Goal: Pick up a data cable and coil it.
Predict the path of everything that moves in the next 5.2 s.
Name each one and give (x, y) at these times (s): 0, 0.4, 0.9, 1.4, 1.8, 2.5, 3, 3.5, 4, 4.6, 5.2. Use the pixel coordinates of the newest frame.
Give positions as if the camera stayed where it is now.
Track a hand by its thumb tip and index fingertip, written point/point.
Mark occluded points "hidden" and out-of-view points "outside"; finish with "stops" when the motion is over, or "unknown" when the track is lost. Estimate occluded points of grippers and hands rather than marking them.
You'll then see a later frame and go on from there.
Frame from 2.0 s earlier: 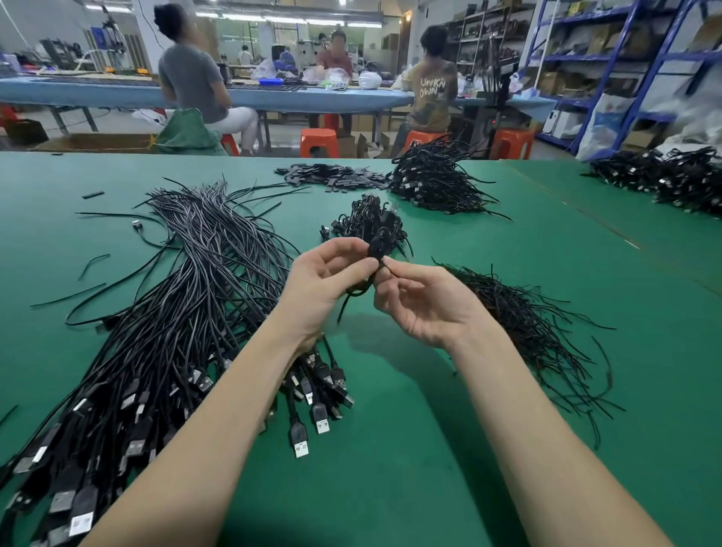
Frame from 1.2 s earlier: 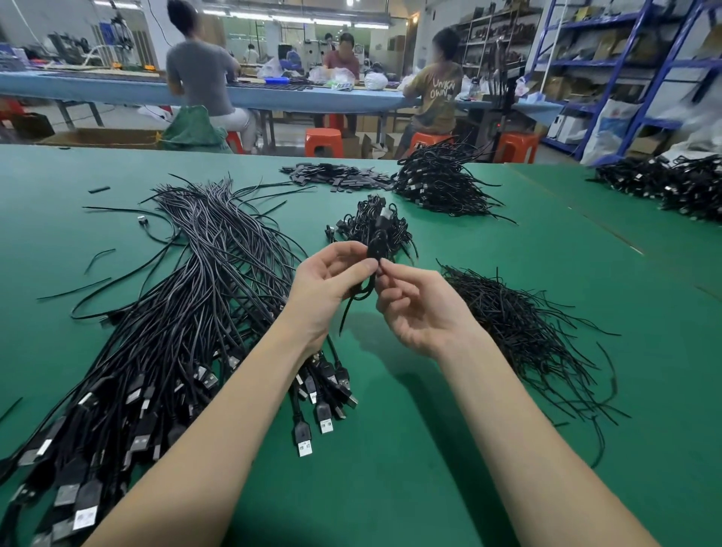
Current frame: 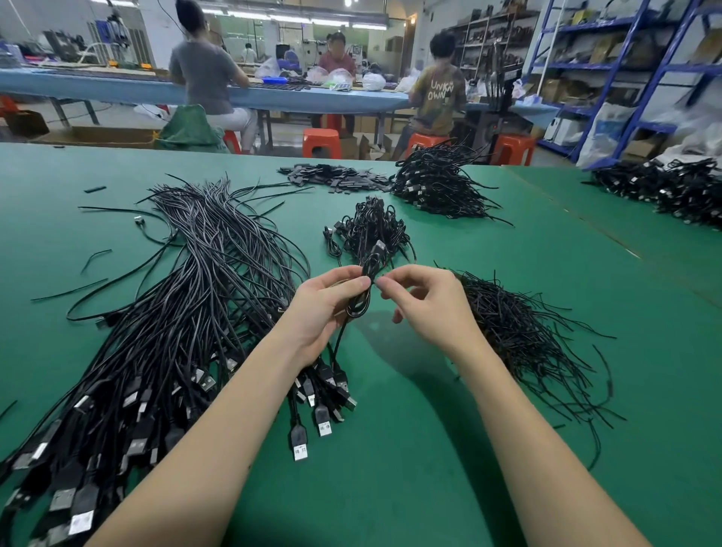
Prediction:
black USB data cable: (363, 291) (358, 290) (362, 294) (358, 293) (357, 294) (361, 285) (354, 290) (335, 233) (348, 245) hidden hidden
left hand: (369, 284)/(367, 272) (364, 282)/(362, 272) (367, 283)/(365, 274) (362, 285)/(362, 274) (363, 287)/(363, 276) (363, 278)/(358, 266) (357, 281)/(355, 270) (337, 225)/(331, 229) (339, 244)/(347, 238) (356, 265)/(366, 267) (300, 283)/(333, 293)
right hand: (377, 280)/(380, 289) (380, 285)/(386, 272) (375, 289)/(371, 296) (369, 293)/(376, 302) (374, 301)/(379, 292) (367, 285)/(373, 290) (368, 285)/(372, 287) (375, 293)/(369, 302) (373, 297)/(367, 310) (372, 302)/(368, 315) (318, 332)/(320, 328)

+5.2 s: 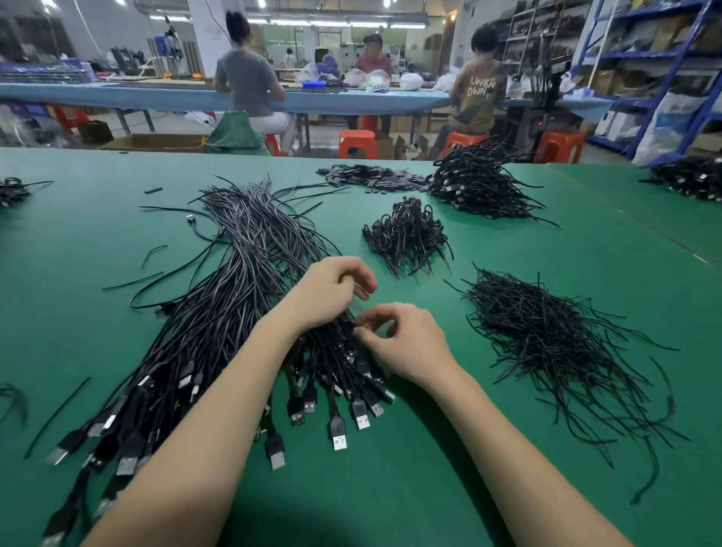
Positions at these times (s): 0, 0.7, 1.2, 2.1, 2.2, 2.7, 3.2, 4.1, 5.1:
black USB data cable: (350, 325) (398, 277) (407, 314) (471, 341) (475, 345) (476, 312) (393, 300) (408, 306) (390, 277)
left hand: (339, 280)/(371, 290) (399, 272)/(399, 312) (382, 221)/(381, 250) (329, 217)/(324, 242) (337, 217)/(330, 244) (407, 254)/(443, 278) (393, 235)/(425, 257) (401, 249)/(419, 281) (393, 238)/(426, 264)
right hand: (355, 328)/(356, 324) (429, 270)/(421, 267) (409, 346)/(395, 347) (455, 338)/(426, 327) (451, 338)/(432, 333) (443, 254)/(430, 247) (420, 290)/(439, 286) (407, 294)/(398, 282) (439, 270)/(444, 268)

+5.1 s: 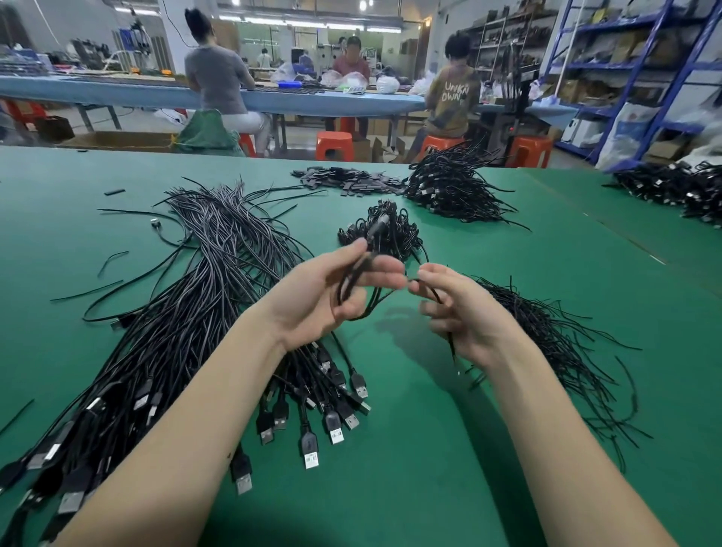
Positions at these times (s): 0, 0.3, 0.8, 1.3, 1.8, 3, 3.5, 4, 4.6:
black USB data cable: (363, 284) (379, 295) (361, 284) (376, 287) (387, 274) (409, 289) (383, 289) (390, 289) (392, 301)
black twist tie: hidden hidden hidden hidden hidden hidden (452, 338) (406, 294) (398, 296)
left hand: (365, 245)/(398, 271) (381, 271)/(401, 303) (352, 247)/(381, 268) (363, 249)/(358, 275) (381, 253)/(380, 281) (398, 281)/(396, 293) (372, 287)/(370, 290) (382, 284)/(379, 294) (385, 287)/(386, 294)
right hand: (413, 276)/(417, 274) (415, 270)/(400, 260) (359, 322)/(349, 313) (385, 286)/(385, 286) (397, 270)/(399, 260) (411, 268)/(416, 272) (457, 338)/(455, 332) (401, 286)/(401, 291) (394, 290)/(419, 279)

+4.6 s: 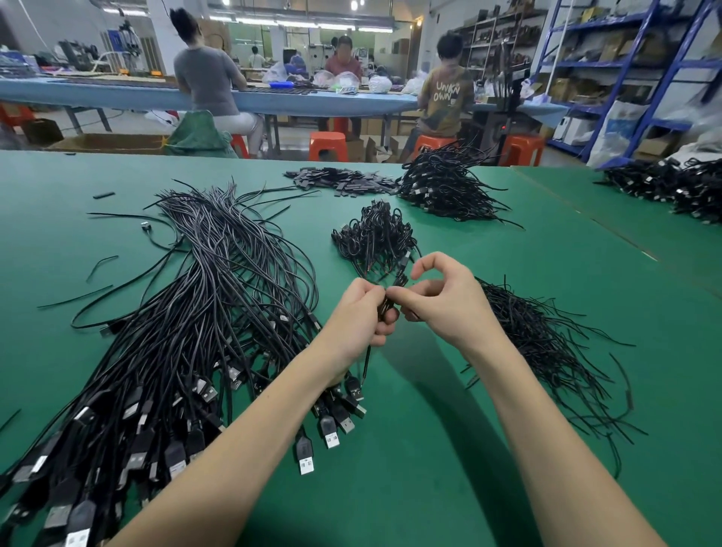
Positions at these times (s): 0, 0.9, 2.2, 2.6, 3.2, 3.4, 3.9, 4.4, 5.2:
black USB data cable: (387, 302) (375, 288) (419, 319) (384, 295) (376, 289) (372, 285) (378, 288) (385, 282) (368, 287)
black twist tie: (393, 298) (382, 302) (415, 297) (389, 283) (387, 280) (380, 276) (383, 278) (394, 280) (377, 279)
left hand: (379, 289)/(381, 296) (363, 272)/(365, 290) (419, 312)/(408, 320) (391, 288)/(385, 289) (383, 289)/(382, 287) (378, 283)/(377, 278) (383, 276)/(378, 278) (388, 285)/(384, 266) (377, 281)/(378, 281)
right hand: (389, 291)/(414, 280) (380, 302)/(382, 302) (417, 301)/(424, 268) (396, 283)/(411, 262) (388, 282)/(391, 287) (383, 275)/(388, 281) (388, 277)/(393, 278) (390, 283)/(396, 283) (384, 283)/(383, 275)

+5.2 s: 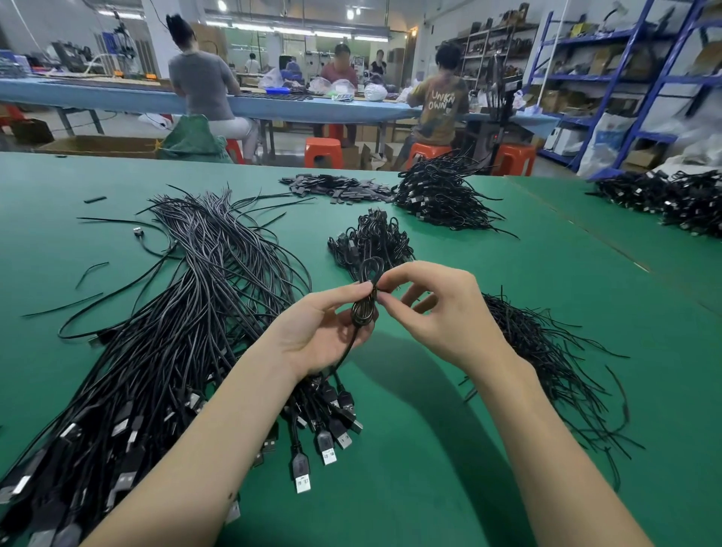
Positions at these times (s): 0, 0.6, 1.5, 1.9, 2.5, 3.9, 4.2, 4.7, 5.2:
black USB data cable: (365, 299) (379, 291) (362, 294) (363, 297) (362, 303) (348, 253) hidden hidden hidden
black USB data cable: hidden hidden hidden hidden hidden hidden hidden (340, 355) (390, 280)
black twist tie: (375, 291) (389, 293) (374, 292) (374, 292) (372, 297) hidden hidden hidden hidden
left hand: (375, 293)/(376, 293) (389, 300)/(376, 286) (372, 293)/(367, 285) (370, 296)/(362, 287) (369, 296)/(364, 292) (344, 244)/(338, 247) (352, 284)/(356, 305) (352, 290)/(355, 317) (388, 275)/(386, 310)
right hand: (382, 295)/(381, 287) (384, 295)/(386, 298) (377, 305)/(380, 289) (379, 294)/(382, 299) (374, 302)/(377, 303) (374, 314)/(367, 325) (364, 322)/(360, 335) (349, 359)/(358, 356) (418, 267)/(380, 284)

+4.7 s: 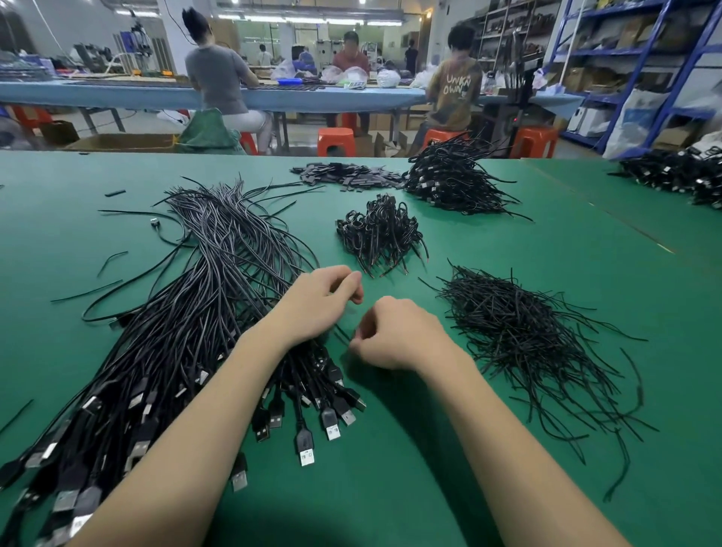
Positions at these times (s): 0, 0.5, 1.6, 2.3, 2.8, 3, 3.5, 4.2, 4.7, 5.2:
black USB data cable: (345, 337) (393, 261) (421, 320) (378, 293) (376, 289) (374, 278) (343, 274) (353, 273) (352, 282) (382, 281)
left hand: (357, 273)/(360, 300) (391, 257)/(389, 292) (299, 217)/(296, 234) (357, 237)/(389, 256) (375, 263)/(396, 304) (370, 255)/(397, 290) (348, 235)/(375, 246) (350, 243)/(384, 255) (343, 237)/(352, 252) (366, 240)/(376, 270)
right hand: (354, 341)/(363, 338) (422, 248)/(384, 266) (418, 324)/(399, 345) (371, 261)/(363, 269) (403, 251)/(399, 268) (390, 239)/(387, 249) (375, 333)/(373, 332) (381, 273)/(369, 277) (380, 307)/(371, 305) (387, 261)/(388, 261)

